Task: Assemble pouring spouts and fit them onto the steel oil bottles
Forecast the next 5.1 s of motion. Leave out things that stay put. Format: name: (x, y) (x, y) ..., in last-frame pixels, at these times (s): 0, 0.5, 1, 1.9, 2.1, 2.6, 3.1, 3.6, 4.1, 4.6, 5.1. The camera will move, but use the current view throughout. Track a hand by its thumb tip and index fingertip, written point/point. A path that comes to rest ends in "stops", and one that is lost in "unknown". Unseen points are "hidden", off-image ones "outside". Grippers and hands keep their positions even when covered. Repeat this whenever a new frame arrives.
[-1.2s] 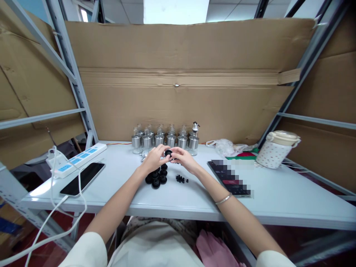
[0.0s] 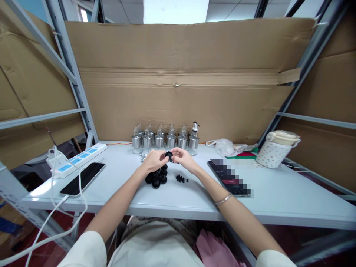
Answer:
black spout lever: hidden hidden hidden (185, 162) (185, 162) (183, 155) (174, 152) (172, 153) stops
left hand: (167, 157)/(164, 161) (166, 160)/(162, 163) (168, 157)/(167, 157) (164, 156)/(170, 153) (164, 157)/(171, 155) (160, 158)/(169, 148) (168, 154)/(170, 150) (169, 158)/(172, 149) (167, 159)/(172, 151) (167, 160)/(170, 155) (167, 160)/(170, 156)
right hand: (171, 158)/(171, 154) (171, 160)/(173, 156) (172, 158)/(172, 152) (187, 155)/(183, 155) (189, 157)/(185, 157) (185, 152)/(184, 152) (175, 151)/(174, 149) (173, 152)/(173, 151) (172, 155)/(172, 152) (171, 157)/(172, 154) (171, 157)/(174, 154)

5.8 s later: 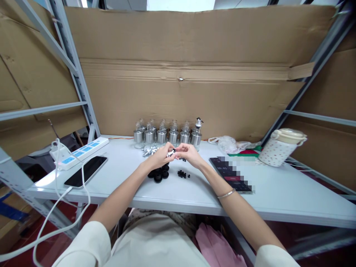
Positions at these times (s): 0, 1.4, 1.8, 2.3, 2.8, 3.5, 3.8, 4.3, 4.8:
silver pouring spout with black stopper: (171, 153) (173, 147) (190, 131) (190, 126) (187, 126) (185, 120) (183, 119) (179, 122) (177, 118)
black spout lever: (174, 151) (175, 146) hidden hidden hidden (185, 115) (184, 115) (179, 118) (178, 112)
steel and glass oil bottle: (185, 137) (185, 137) (185, 137) (183, 136) (170, 138) (174, 140) (172, 139) stops
left hand: (175, 155)/(174, 151) (174, 155)/(172, 143) (172, 153)/(173, 145) (169, 148)/(171, 142) (173, 157)/(177, 142) (173, 159)/(180, 146) (172, 158)/(179, 146) (171, 158)/(179, 146) (171, 156)/(176, 144)
right hand: (174, 155)/(177, 152) (180, 144)/(179, 144) (185, 129)/(188, 125) (187, 128)/(188, 126) (176, 126)/(180, 124) (189, 111)/(183, 110) (183, 117)/(181, 110) (178, 121)/(177, 118) (166, 132)/(178, 111)

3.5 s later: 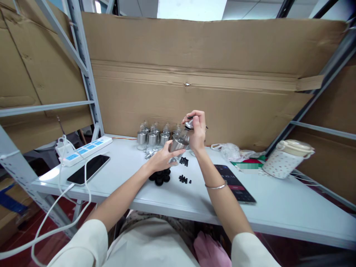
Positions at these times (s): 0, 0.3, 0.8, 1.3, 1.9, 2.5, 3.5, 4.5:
silver pouring spout with black stopper: (190, 125) (187, 124) (183, 127) (182, 123) (183, 119) (192, 126) (191, 129) (191, 129)
black spout lever: (190, 120) (190, 120) (184, 123) (184, 117) (185, 114) (193, 123) (192, 126) (192, 126)
steel and glass oil bottle: (178, 144) (176, 143) (175, 144) (176, 142) (180, 141) (191, 143) stops
left hand: (175, 162)/(183, 151) (174, 162)/(182, 150) (173, 162)/(182, 151) (173, 160)/(179, 148) (174, 155)/(170, 136) (166, 148)/(168, 133) (157, 153)/(163, 153) (164, 147)/(162, 147)
right hand: (195, 116)/(189, 115) (188, 122)/(187, 115) (183, 126)/(182, 122) (171, 136)/(184, 116) (169, 145)/(186, 124) (186, 147)/(192, 136) (198, 145)/(202, 138) (184, 145)/(181, 146)

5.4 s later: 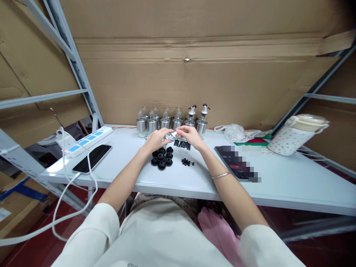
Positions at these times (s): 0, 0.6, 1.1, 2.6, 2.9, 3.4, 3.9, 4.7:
silver pouring spout body: (173, 135) (172, 139) (173, 136) (177, 135) (177, 134) (181, 130) (184, 128) (177, 126)
small black spout cap: hidden hidden (184, 159) (180, 131) (182, 129) (186, 126) (188, 123) hidden
round black stopper: hidden hidden hidden hidden hidden hidden (168, 149) (168, 128)
left hand: (172, 142)/(173, 132) (175, 146)/(172, 141) (175, 144)/(170, 139) (179, 144)/(174, 139) (179, 144)/(175, 136) (174, 141)/(173, 137) (170, 147)/(170, 148) (163, 126)/(163, 130)
right hand: (176, 131)/(176, 131) (173, 134)/(176, 134) (185, 159)/(186, 157) (181, 128)/(180, 131) (182, 123)/(176, 132) (186, 120)/(181, 128) (189, 117)/(185, 125) (184, 123)/(185, 125)

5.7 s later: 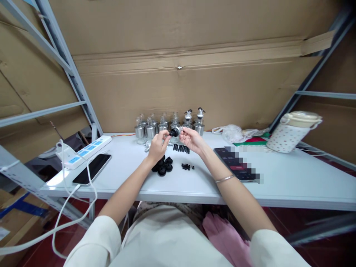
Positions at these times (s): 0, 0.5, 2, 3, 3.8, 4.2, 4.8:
silver pouring spout body: (177, 132) (179, 133) (171, 129) (174, 126) (173, 127) (174, 128) (173, 130)
left hand: (169, 137)/(169, 134) (174, 144)/(178, 131) (170, 138)/(169, 128) (172, 141)/(172, 127) stops
right hand: (181, 127)/(183, 130) (183, 125)/(184, 131) (172, 140)/(172, 131) (177, 141)/(176, 128) (175, 139)/(173, 130) stops

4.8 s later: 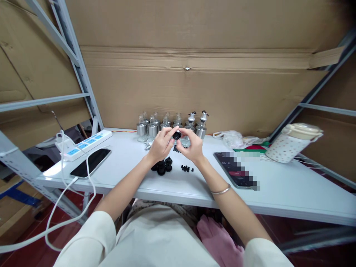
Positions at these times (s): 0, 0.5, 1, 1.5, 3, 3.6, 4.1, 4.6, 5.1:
silver pouring spout body: (177, 131) (176, 133) (175, 133) (175, 135) (175, 134) (177, 136) (178, 139) stops
round black stopper: (176, 136) (176, 137) (175, 139) (175, 139) (174, 139) (175, 140) (175, 143) stops
left hand: (173, 140)/(178, 127) (173, 140)/(175, 137) (173, 143)/(173, 141) (172, 144)/(172, 142) (171, 144)/(171, 142) (174, 143)/(178, 135) (180, 149)/(181, 135) (180, 146)/(176, 142) (180, 146)/(179, 128)
right hand: (179, 141)/(177, 130) (179, 142)/(178, 134) (178, 144)/(176, 138) (177, 144)/(177, 140) (176, 143)/(179, 140) (181, 138)/(180, 139) (181, 133)/(183, 139) (188, 144)/(191, 146) (192, 149)/(191, 149)

